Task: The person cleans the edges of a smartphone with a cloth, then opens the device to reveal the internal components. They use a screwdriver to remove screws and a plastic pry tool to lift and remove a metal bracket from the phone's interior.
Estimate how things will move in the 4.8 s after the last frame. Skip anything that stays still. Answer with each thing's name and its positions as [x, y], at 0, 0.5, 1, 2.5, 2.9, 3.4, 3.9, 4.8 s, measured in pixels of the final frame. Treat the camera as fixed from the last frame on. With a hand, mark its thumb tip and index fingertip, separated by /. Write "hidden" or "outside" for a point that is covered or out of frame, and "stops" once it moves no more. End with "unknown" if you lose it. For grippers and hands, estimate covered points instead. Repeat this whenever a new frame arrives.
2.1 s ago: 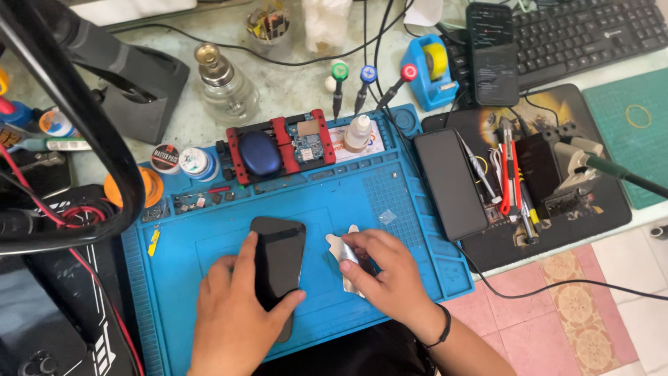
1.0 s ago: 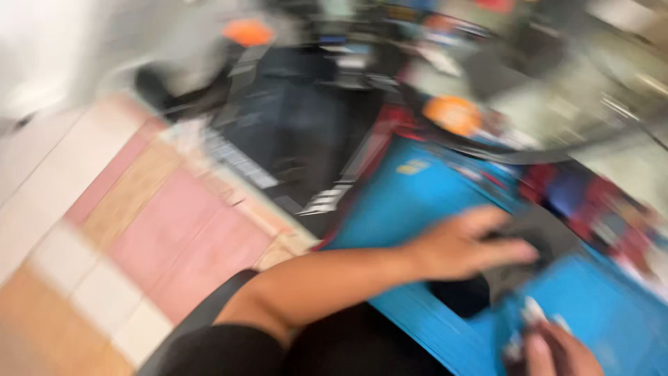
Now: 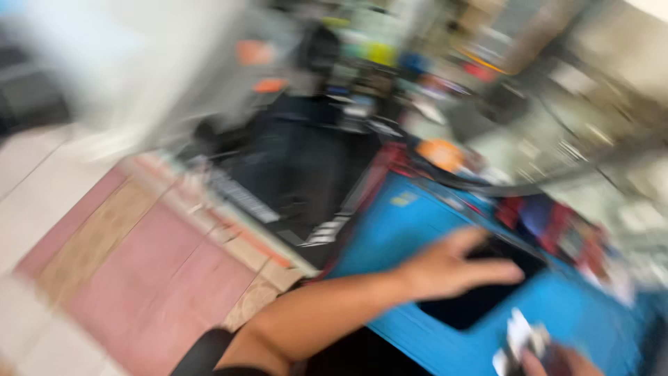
black smartphone: [483, 282] [476, 304] [485, 317] [510, 336] [509, 337] [510, 337] [510, 338] [531, 352]
thin metal pry tool: [518, 358] [521, 364] outside outside outside outside outside outside
left hand: [510, 276]/[510, 261] [493, 300]/[488, 286] [517, 307]/[507, 296] [515, 366]/[534, 342] [521, 375]/[536, 346] outside/[538, 348] outside/[539, 351] outside/[531, 346]

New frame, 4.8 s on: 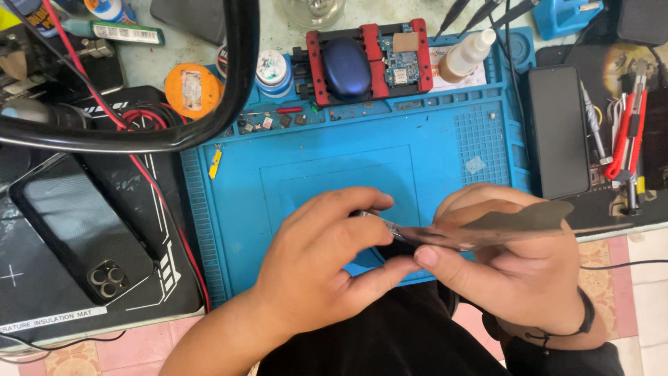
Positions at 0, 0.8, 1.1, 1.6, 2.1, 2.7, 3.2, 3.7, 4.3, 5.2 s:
black smartphone: [390, 232] [379, 241] [378, 248] [375, 255] [379, 256] [370, 259] [357, 216] [366, 217] [368, 218] [346, 223]
thin metal pry tool: [501, 227] [493, 225] [494, 234] [492, 230] [522, 300] [437, 174] stops
left hand: [411, 265]/[382, 232] [415, 290]/[386, 259] [414, 286]/[375, 263] [411, 304]/[383, 270] [413, 299]/[379, 265] [410, 259]/[361, 265] [392, 226]/[348, 226] [384, 235]/[342, 227] [399, 246]/[316, 238] [359, 248]/[296, 241]
right hand: [425, 254]/[434, 234] [422, 261]/[417, 238] [423, 273]/[419, 254] [421, 283]/[415, 259] [422, 281]/[433, 259] [455, 198]/[480, 173] [376, 262]/[386, 231] [376, 246]/[390, 224] [402, 224]/[426, 218] [403, 236]/[404, 222]

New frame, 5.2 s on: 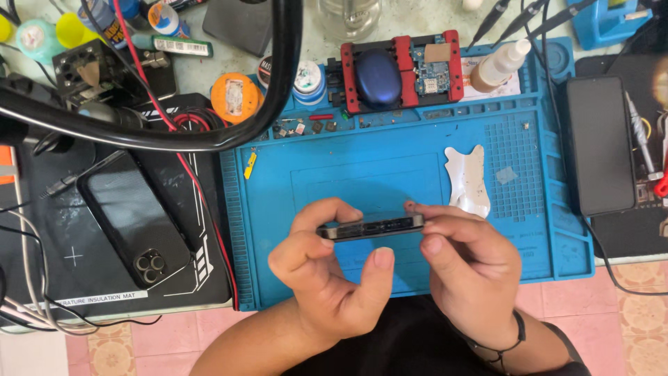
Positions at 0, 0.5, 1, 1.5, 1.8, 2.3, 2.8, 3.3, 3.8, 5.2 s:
black smartphone: [372, 227] [320, 231] [295, 229] [288, 231] [285, 232] [283, 230] [293, 231] [394, 228] [407, 212] [400, 210]
left hand: [384, 252]/[323, 241] [369, 262]/[264, 238] [312, 238]/[224, 233] [277, 239]/[208, 231] [270, 239]/[205, 232] [261, 237]/[202, 227] [303, 242]/[221, 228] [440, 247]/[339, 206] [418, 236]/[361, 178] [381, 223]/[389, 188]
right hand: [429, 244]/[431, 230] [377, 255]/[378, 241] [361, 251]/[366, 236] [364, 248]/[368, 236] [357, 254]/[361, 237] [361, 248]/[365, 238] [376, 242]/[382, 241] [450, 263]/[467, 229] [461, 228]/[474, 215] [467, 262]/[469, 225]

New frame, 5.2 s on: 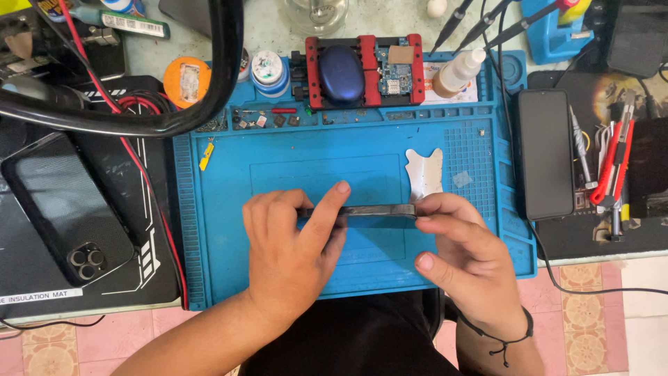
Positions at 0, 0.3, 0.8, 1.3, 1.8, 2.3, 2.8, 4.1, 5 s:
black smartphone: [357, 211] [370, 219] [364, 227] [364, 238] [369, 238] [368, 239] [364, 236] [353, 235] [342, 214]
left hand: [340, 223]/[345, 188] [349, 233]/[361, 194] [331, 216]/[319, 206] [333, 231]/[320, 223] [338, 231]/[325, 224] [341, 233]/[326, 228] [330, 225]/[327, 227] [318, 232]/[335, 224] [296, 183]/[310, 186]
right hand: [420, 263]/[422, 227] [435, 265]/[437, 235] [444, 280]/[442, 249] [431, 276]/[441, 252] [421, 255]/[438, 251] [406, 259]/[419, 254] [397, 253]/[408, 250] [350, 255]/[358, 245] [365, 260]/[354, 189]

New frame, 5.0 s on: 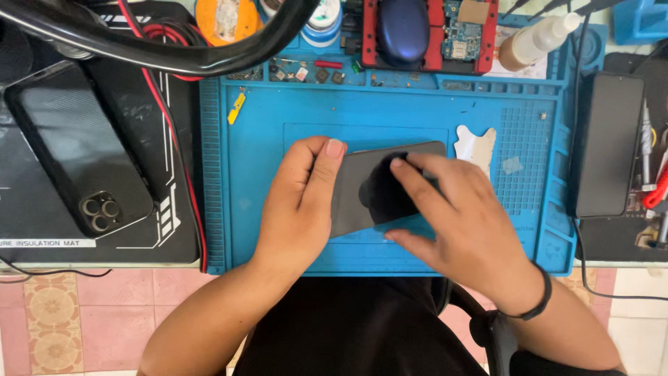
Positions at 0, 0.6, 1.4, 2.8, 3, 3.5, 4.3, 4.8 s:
black smartphone: [378, 188] [359, 198] [349, 204] [346, 196] stops
left hand: [333, 150]/[344, 154] [364, 264]/[316, 128] [353, 244]/[297, 119] [355, 244]/[311, 137] [356, 248]/[316, 140] [354, 247]/[316, 139] [350, 242]/[318, 144] [352, 249]/[336, 154]
right hand: [394, 239]/[396, 163] [391, 279]/[384, 184] [392, 291]/[374, 194] [364, 270]/[373, 181] [362, 260]/[361, 188] [364, 257]/[360, 194] [360, 254]/[362, 191] [351, 252]/[357, 177]

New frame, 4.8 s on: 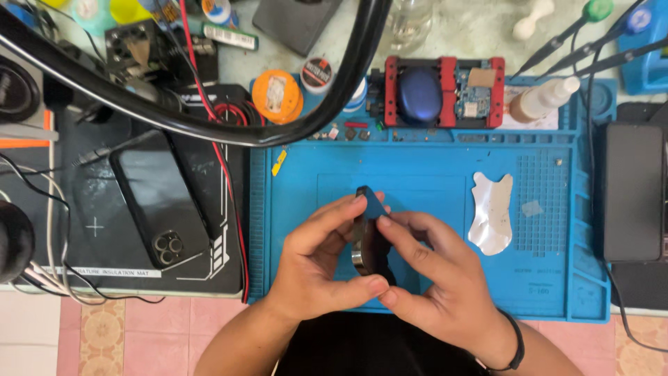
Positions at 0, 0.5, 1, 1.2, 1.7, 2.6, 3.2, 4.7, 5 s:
black smartphone: [372, 238] [372, 231] [371, 230] [371, 231] [372, 237] [372, 241] [388, 229] [366, 245] [365, 249]
left hand: [380, 289]/[364, 203] [380, 277]/[366, 201] [378, 276]/[366, 203] [377, 276]/[365, 202] [375, 285]/[368, 210] [352, 291]/[351, 235] [364, 282]/[371, 244] [358, 303]/[344, 272] [356, 304]/[337, 275]
right hand: [378, 292]/[383, 223] [382, 279]/[381, 222] [380, 281]/[379, 223] [380, 280]/[381, 222] [375, 289]/[391, 214] [360, 301]/[402, 206] [363, 281]/[420, 191] [368, 302]/[387, 202] [369, 306]/[386, 204]

